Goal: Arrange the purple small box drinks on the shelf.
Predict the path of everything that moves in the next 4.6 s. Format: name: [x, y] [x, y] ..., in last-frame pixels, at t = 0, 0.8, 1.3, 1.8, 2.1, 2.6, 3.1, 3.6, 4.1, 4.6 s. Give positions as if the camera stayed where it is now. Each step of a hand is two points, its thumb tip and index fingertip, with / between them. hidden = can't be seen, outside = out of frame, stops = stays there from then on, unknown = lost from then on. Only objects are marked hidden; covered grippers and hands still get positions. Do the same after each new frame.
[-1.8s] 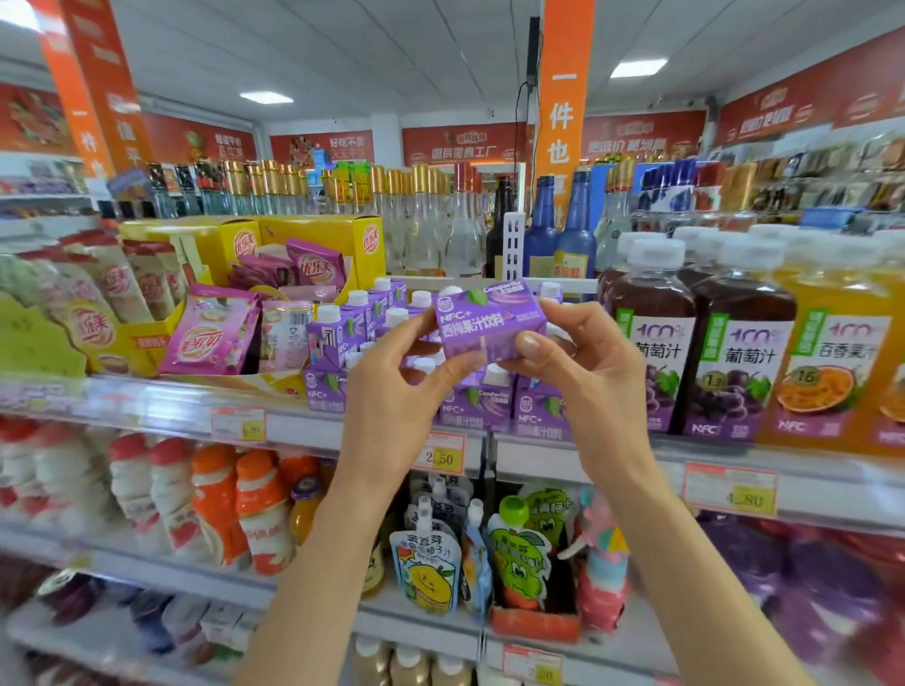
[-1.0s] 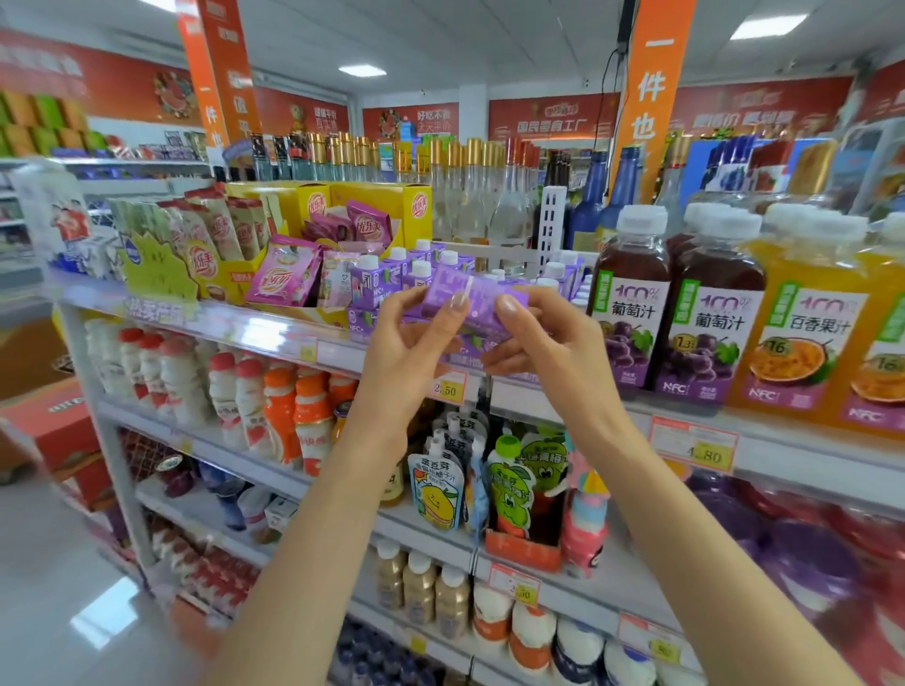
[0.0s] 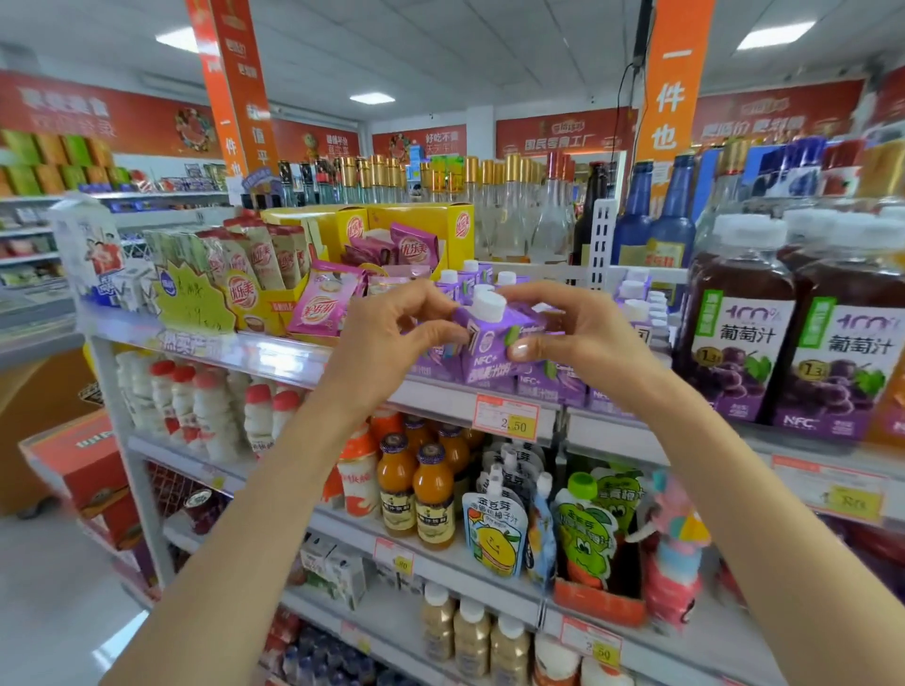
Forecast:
small purple juice carton with white cap: [495, 344] [544, 229] [525, 279] [531, 273] [531, 273] [531, 273] hidden hidden hidden hidden
small purple juice carton with white cap: [551, 378] [551, 378] [551, 378] [551, 378] [551, 378] [557, 367] [518, 342] [489, 341] [491, 341] [504, 324]
left hand: [472, 325]/[467, 316] [502, 328]/[489, 278] [488, 336]/[491, 276] [507, 342]/[498, 281] [564, 382]/[556, 336] [566, 376]/[554, 331] [529, 334]/[522, 307] [486, 323]/[495, 318] [492, 320]/[496, 317] [490, 324]/[488, 303]
right hand: [498, 353]/[490, 297] [551, 227]/[529, 205] [537, 275]/[511, 265] [541, 242]/[510, 241] [582, 295]/[572, 298] [607, 303]/[602, 313] [542, 330]/[521, 283] [511, 330]/[506, 276] [515, 348]/[536, 320] [525, 315]/[494, 305]

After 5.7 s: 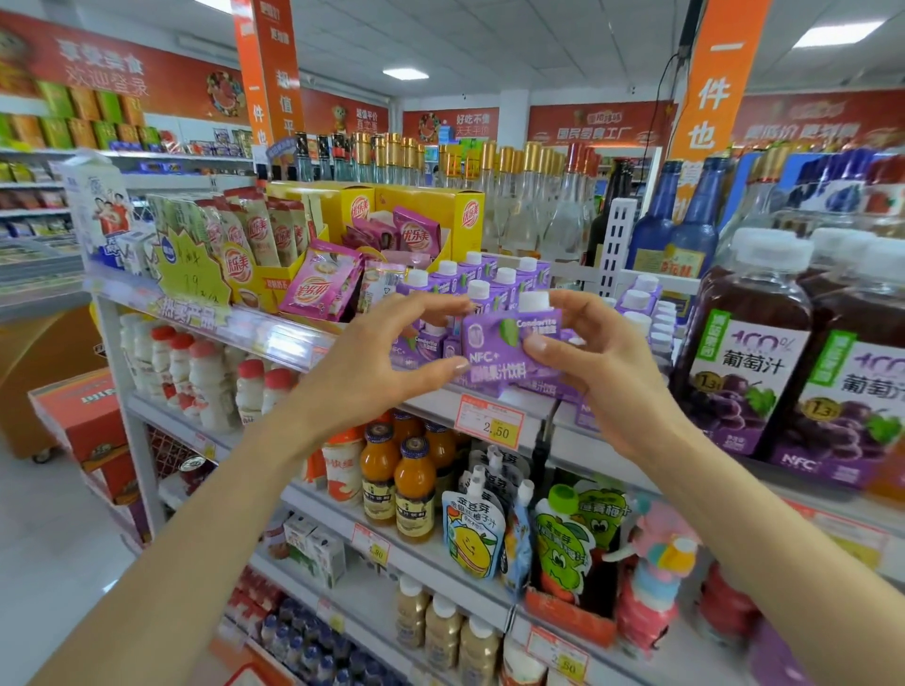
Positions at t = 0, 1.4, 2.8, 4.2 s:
small purple juice carton with white cap: [511, 347] [539, 381] stops
small purple juice carton with white cap: hidden [549, 349] [547, 267] [465, 364]
left hand: [472, 363]/[475, 296] [546, 371]/[552, 337] [548, 221]/[548, 225] [464, 356]/[473, 291]
right hand: [527, 341]/[534, 303] [640, 328]/[627, 325] [538, 274]/[574, 197] [470, 337]/[505, 332]

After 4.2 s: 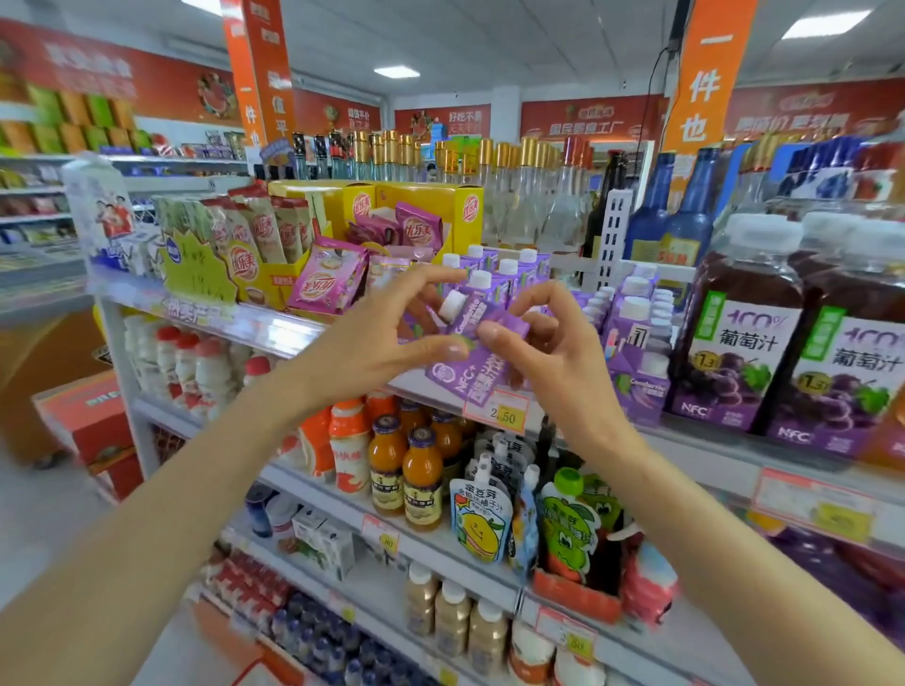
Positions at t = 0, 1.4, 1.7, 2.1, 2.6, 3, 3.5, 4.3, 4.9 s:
small purple juice carton with white cap: [475, 348] [496, 326] [564, 269] [558, 308] [551, 338] [553, 340] [553, 340] hidden hidden
small purple juice carton with white cap: hidden hidden hidden hidden hidden [559, 330] [563, 327] [501, 287] [486, 280]
left hand: [477, 337]/[481, 278] [453, 341]/[457, 279] [493, 363]/[490, 338] [499, 359]/[508, 320] [500, 361]/[505, 321] [505, 362]/[506, 320] [494, 359]/[504, 333] [515, 316]/[492, 254] [487, 315]/[469, 256]
right hand: [480, 322]/[513, 317] [490, 314]/[498, 298] [550, 265]/[570, 237] [548, 302]/[559, 279] [566, 333]/[560, 332] [574, 305]/[564, 298] [572, 322]/[573, 314] [522, 238]/[521, 237] [499, 299]/[504, 239]

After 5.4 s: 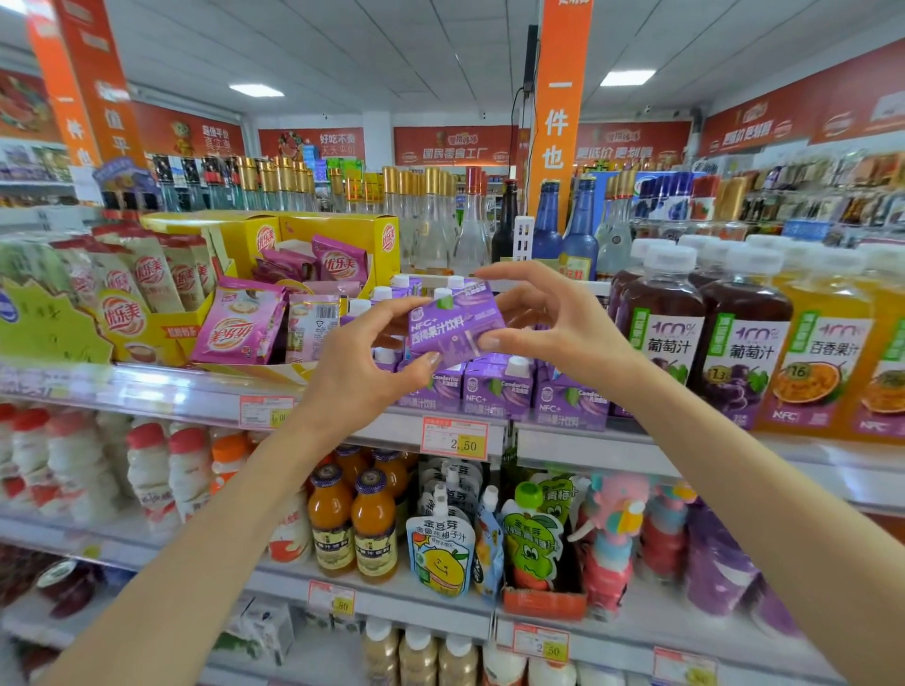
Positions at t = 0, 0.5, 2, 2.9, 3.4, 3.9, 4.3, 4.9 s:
small purple juice carton with white cap: [455, 324] [453, 324] [472, 344] [487, 337] [508, 301] [506, 333] [504, 344] [500, 351]
left hand: [446, 353]/[437, 296] [459, 377]/[431, 315] [451, 365]/[442, 324] [500, 355]/[489, 303] [514, 304]/[509, 270] [514, 337]/[508, 310] [506, 340]/[509, 327] [534, 335]/[517, 334]
right hand: [479, 337]/[472, 274] [474, 342]/[502, 326] [473, 346]/[477, 305] [496, 342]/[502, 293] [578, 333]/[569, 325] [585, 331]/[567, 330] stops

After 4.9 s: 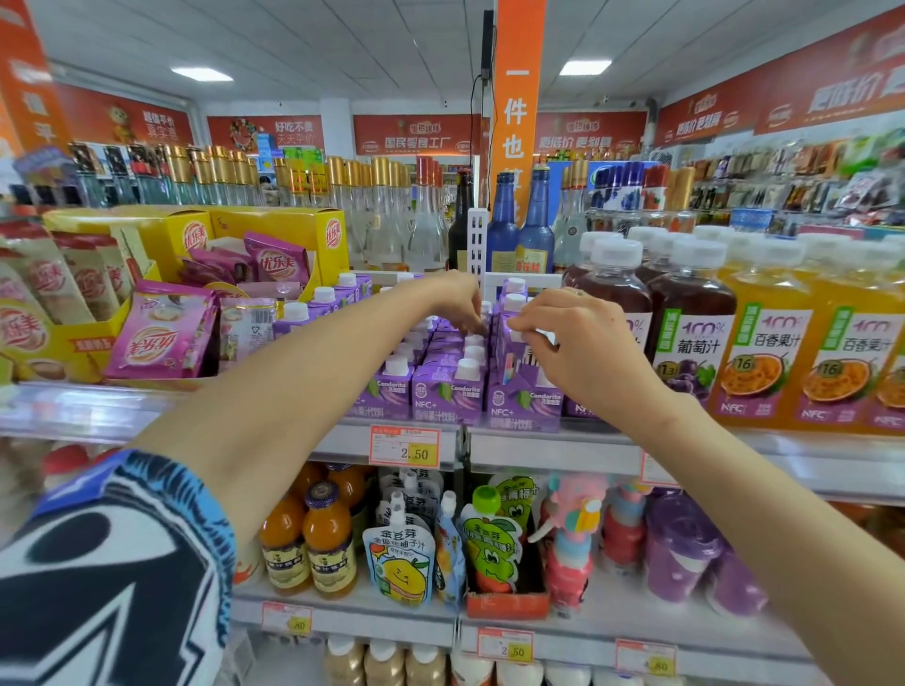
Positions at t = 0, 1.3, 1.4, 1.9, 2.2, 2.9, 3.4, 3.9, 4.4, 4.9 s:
small purple juice carton with white cap: [457, 338] [431, 330] [427, 328] [435, 344] [434, 346] [445, 328] [448, 335] [460, 340] [446, 315] [452, 285]
left hand: [488, 333]/[471, 333] [400, 291]/[411, 287] [399, 289]/[410, 291] [433, 330]/[412, 321] [402, 294]/[404, 316] [389, 324]/[388, 331] [445, 368]/[406, 298] [412, 343]/[410, 282] [388, 295]/[389, 304] [390, 366]/[378, 307]
right hand: [533, 326]/[512, 327] [434, 354]/[442, 304] [434, 361]/[442, 319] [437, 382]/[451, 332] [440, 387]/[454, 359] [469, 325]/[459, 311] [464, 333]/[468, 307] [460, 359]/[472, 303] [451, 346]/[442, 288] [453, 285]/[454, 249]

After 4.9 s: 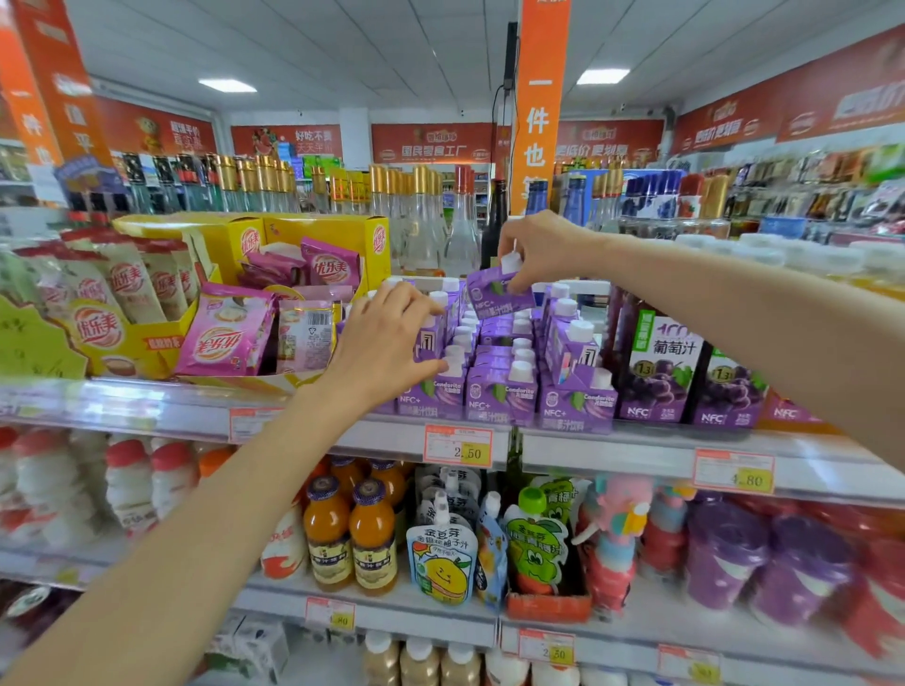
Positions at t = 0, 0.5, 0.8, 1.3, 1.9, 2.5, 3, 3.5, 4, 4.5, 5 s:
small purple juice carton with white cap: [499, 290] [504, 325] [505, 331] [503, 341] hidden hidden hidden hidden hidden hidden hidden
small purple juice carton with white cap: hidden hidden hidden [503, 324] [508, 304] [515, 306] [518, 291] [515, 287] [517, 311] [535, 303] [542, 322]
left hand: [445, 367]/[434, 310] [424, 373]/[435, 309] [428, 372]/[439, 309] [445, 358]/[440, 309] [456, 340]/[441, 300] [515, 345]/[492, 271] [509, 340]/[489, 295] [518, 343]/[487, 283] [502, 360]/[497, 293] [524, 333]/[500, 269] [509, 332]/[521, 269]
right hand: [504, 290]/[503, 256] [511, 325]/[514, 300] [514, 332]/[516, 321] [517, 308]/[512, 305] [506, 284]/[511, 280] [528, 260]/[524, 256] [531, 317]/[512, 230] [528, 323]/[565, 299] [549, 273]/[536, 249] [552, 300]/[528, 281] [558, 324]/[522, 288]

